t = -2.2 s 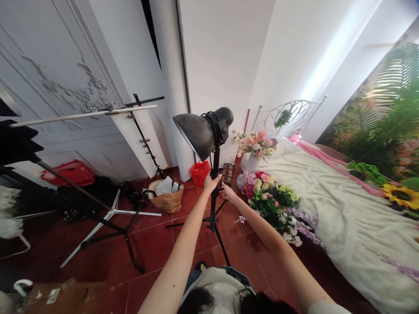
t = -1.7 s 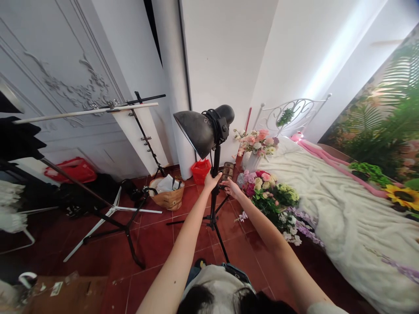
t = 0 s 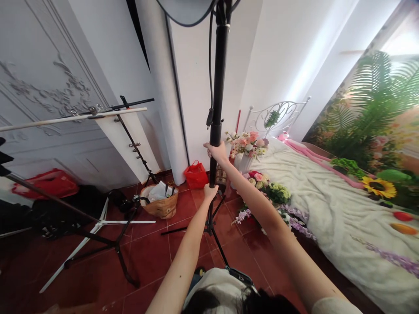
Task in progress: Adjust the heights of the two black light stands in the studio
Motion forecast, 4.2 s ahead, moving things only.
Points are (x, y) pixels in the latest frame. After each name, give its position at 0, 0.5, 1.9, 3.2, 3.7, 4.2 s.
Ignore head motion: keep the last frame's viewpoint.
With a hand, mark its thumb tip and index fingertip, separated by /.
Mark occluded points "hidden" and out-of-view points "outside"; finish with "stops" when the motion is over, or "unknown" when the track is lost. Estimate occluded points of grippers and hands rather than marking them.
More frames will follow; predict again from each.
right hand: (203, 143)/(209, 147) (222, 195)/(218, 186) (223, 191)/(222, 191) (222, 193)/(219, 189) (217, 189)/(216, 189) (220, 194)/(220, 194)

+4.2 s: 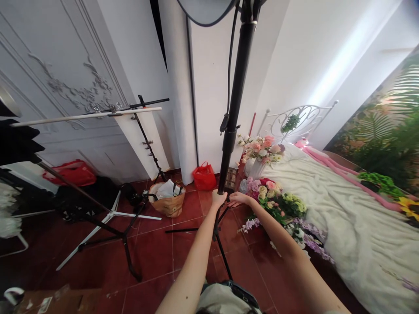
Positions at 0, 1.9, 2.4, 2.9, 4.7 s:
black light stand with dome reflector lamp: (228, 148) (219, 200) stops

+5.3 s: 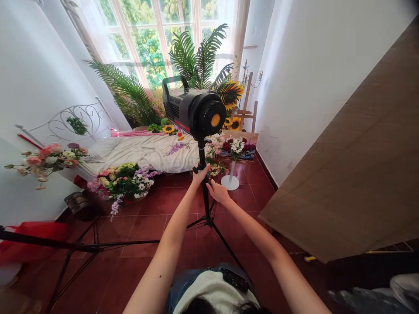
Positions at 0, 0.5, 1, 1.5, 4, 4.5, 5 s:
black light stand with dome reflector lamp: (36, 240) (36, 240) (36, 240) (36, 240) (36, 240) (36, 240) outside
right hand: (207, 185)/(210, 186) (211, 182)/(209, 189) (208, 184)/(212, 187) (208, 183)/(212, 186) (64, 245)/(75, 243) (27, 226)/(25, 229) unknown

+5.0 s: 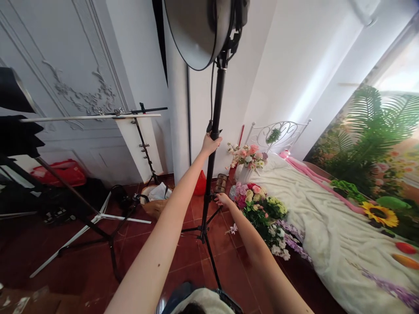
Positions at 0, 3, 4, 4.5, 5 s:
black light stand with dome reflector lamp: (213, 150) (211, 148) (210, 153) (209, 161) (207, 174)

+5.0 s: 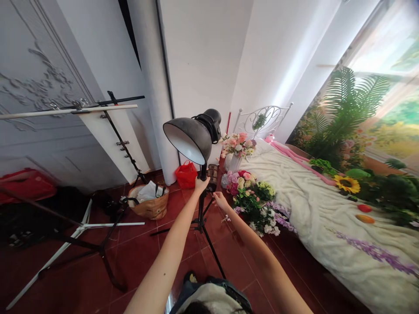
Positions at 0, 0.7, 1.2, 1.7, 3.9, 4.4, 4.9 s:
black light stand with dome reflector lamp: (203, 174) (203, 174) (203, 173) (204, 173) (216, 192) (216, 192) hidden
right hand: (215, 193)/(214, 194) (211, 190)/(207, 187) (210, 186)/(211, 185) (209, 184)/(209, 186) unknown

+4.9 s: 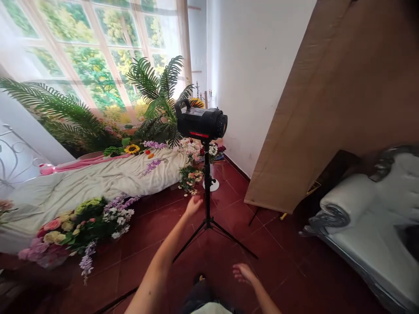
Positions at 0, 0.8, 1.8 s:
right hand: (236, 264)/(235, 267) (211, 176)/(212, 182) (207, 179)/(212, 174)

